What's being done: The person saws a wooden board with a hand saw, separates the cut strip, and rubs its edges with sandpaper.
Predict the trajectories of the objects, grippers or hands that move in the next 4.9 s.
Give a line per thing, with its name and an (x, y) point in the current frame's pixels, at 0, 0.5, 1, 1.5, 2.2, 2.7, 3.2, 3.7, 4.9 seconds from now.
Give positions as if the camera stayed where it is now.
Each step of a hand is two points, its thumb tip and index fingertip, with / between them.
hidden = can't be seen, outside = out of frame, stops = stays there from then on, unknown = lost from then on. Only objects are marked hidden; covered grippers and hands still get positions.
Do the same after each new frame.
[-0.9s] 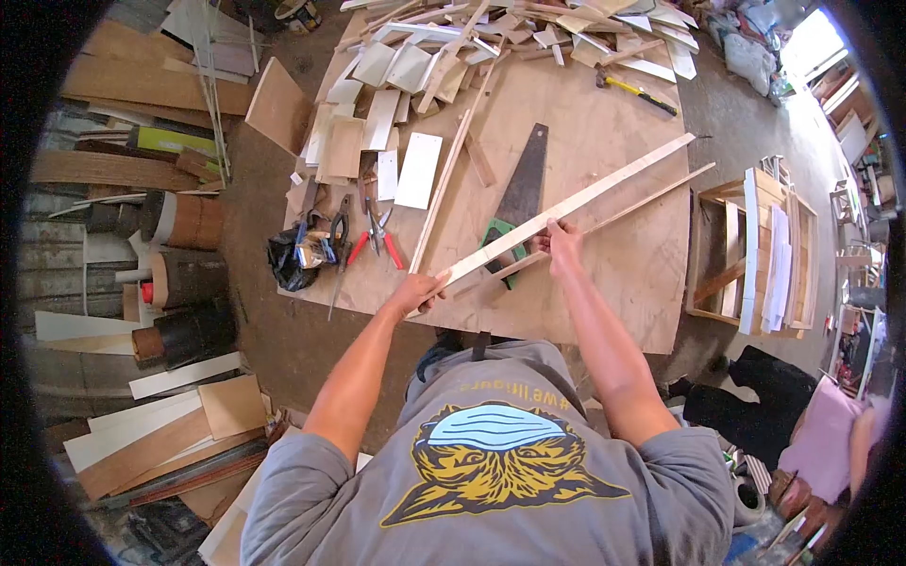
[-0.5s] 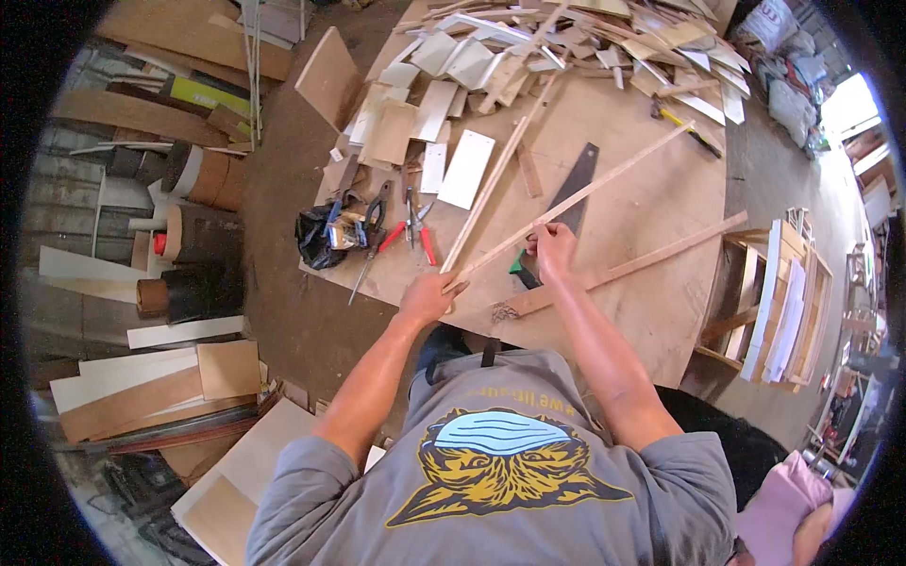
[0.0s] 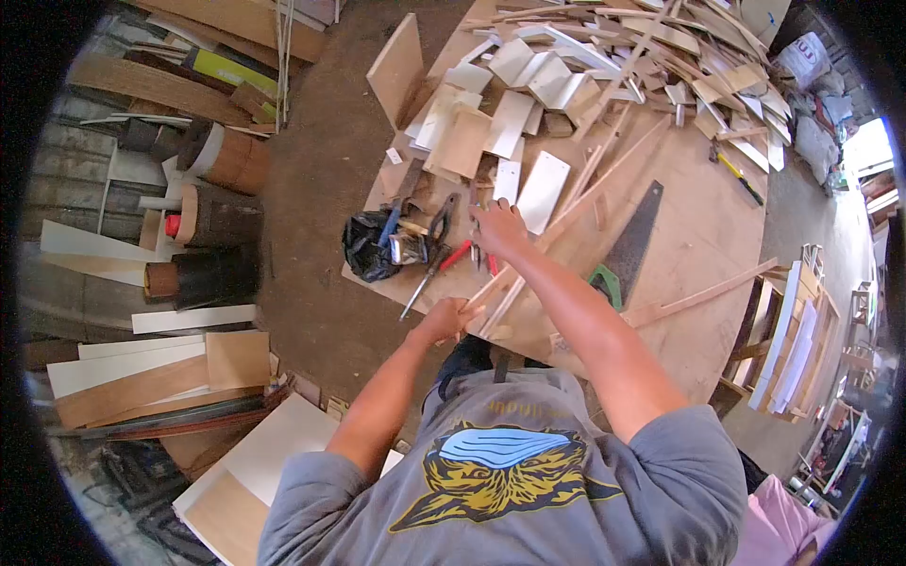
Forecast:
long pale wooden strip: (569, 218) (558, 216) (606, 280) (601, 271) (659, 277) (680, 286) (661, 284) (612, 287) (577, 262)
small piece of sandpaper: (481, 190) (474, 184) (586, 274) (614, 257) (651, 251) (662, 249) (651, 249) (663, 259) (651, 266)
left hand: (483, 310)/(470, 320) (459, 302)/(445, 314) (464, 312)/(449, 318) (408, 215)/(469, 235) (386, 265)/(494, 274) (415, 289)/(521, 290) (383, 272)/(486, 278) (296, 249)/(389, 265) (260, 209)/(336, 222)
right hand: (476, 233)/(473, 210) (479, 195)/(481, 181) (576, 271)/(587, 257) (598, 261)/(612, 267) (664, 274)/(668, 251) (671, 273)/(671, 252) (669, 269)/(668, 253) (663, 270)/(663, 256) (663, 277)/(664, 264)

